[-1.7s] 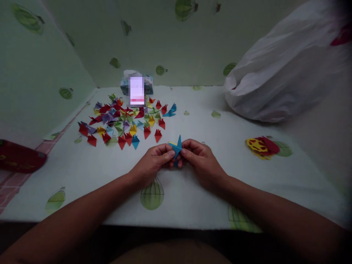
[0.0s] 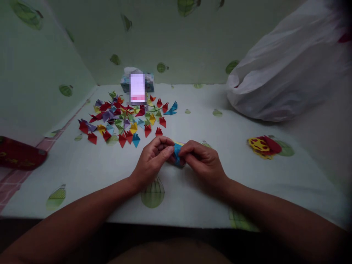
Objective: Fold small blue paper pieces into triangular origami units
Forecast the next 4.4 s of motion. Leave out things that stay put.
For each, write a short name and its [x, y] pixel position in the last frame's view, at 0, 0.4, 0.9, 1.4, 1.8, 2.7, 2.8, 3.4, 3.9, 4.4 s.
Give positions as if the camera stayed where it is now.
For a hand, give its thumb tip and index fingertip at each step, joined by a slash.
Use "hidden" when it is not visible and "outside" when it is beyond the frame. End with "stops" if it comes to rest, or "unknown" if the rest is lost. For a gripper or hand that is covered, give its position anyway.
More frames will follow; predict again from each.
left hand: [175, 147]/[174, 146] [176, 151]/[174, 152] [174, 151]/[174, 154] [176, 152]/[175, 151] [177, 153]/[177, 153] [174, 153]/[176, 155] [174, 153]/[176, 156] [175, 154]/[174, 155] [176, 155]/[174, 153] [180, 152]/[179, 157]
right hand: [184, 154]/[180, 159] [183, 148]/[181, 151] [179, 152]/[180, 157] [178, 153]/[179, 153] [178, 148]/[181, 154] [179, 150]/[181, 151] [179, 149]/[181, 151] [178, 151]/[180, 150] [180, 150]/[185, 148] [178, 151]/[183, 157]

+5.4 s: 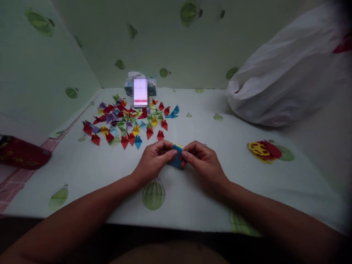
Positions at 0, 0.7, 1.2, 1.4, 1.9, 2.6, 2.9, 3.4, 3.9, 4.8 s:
left hand: [179, 151]/[175, 151] [179, 154]/[180, 155] [181, 154]/[178, 156] [180, 156]/[178, 158] [182, 159]/[177, 160] [179, 155]/[176, 153] [180, 154]/[175, 152] [177, 152]/[178, 155] [179, 154]/[179, 152] [179, 156]/[173, 145]

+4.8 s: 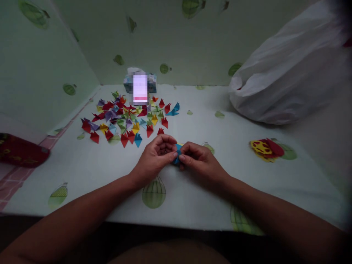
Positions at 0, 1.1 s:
left hand: [180, 154]/[174, 143] [180, 153]/[176, 158]

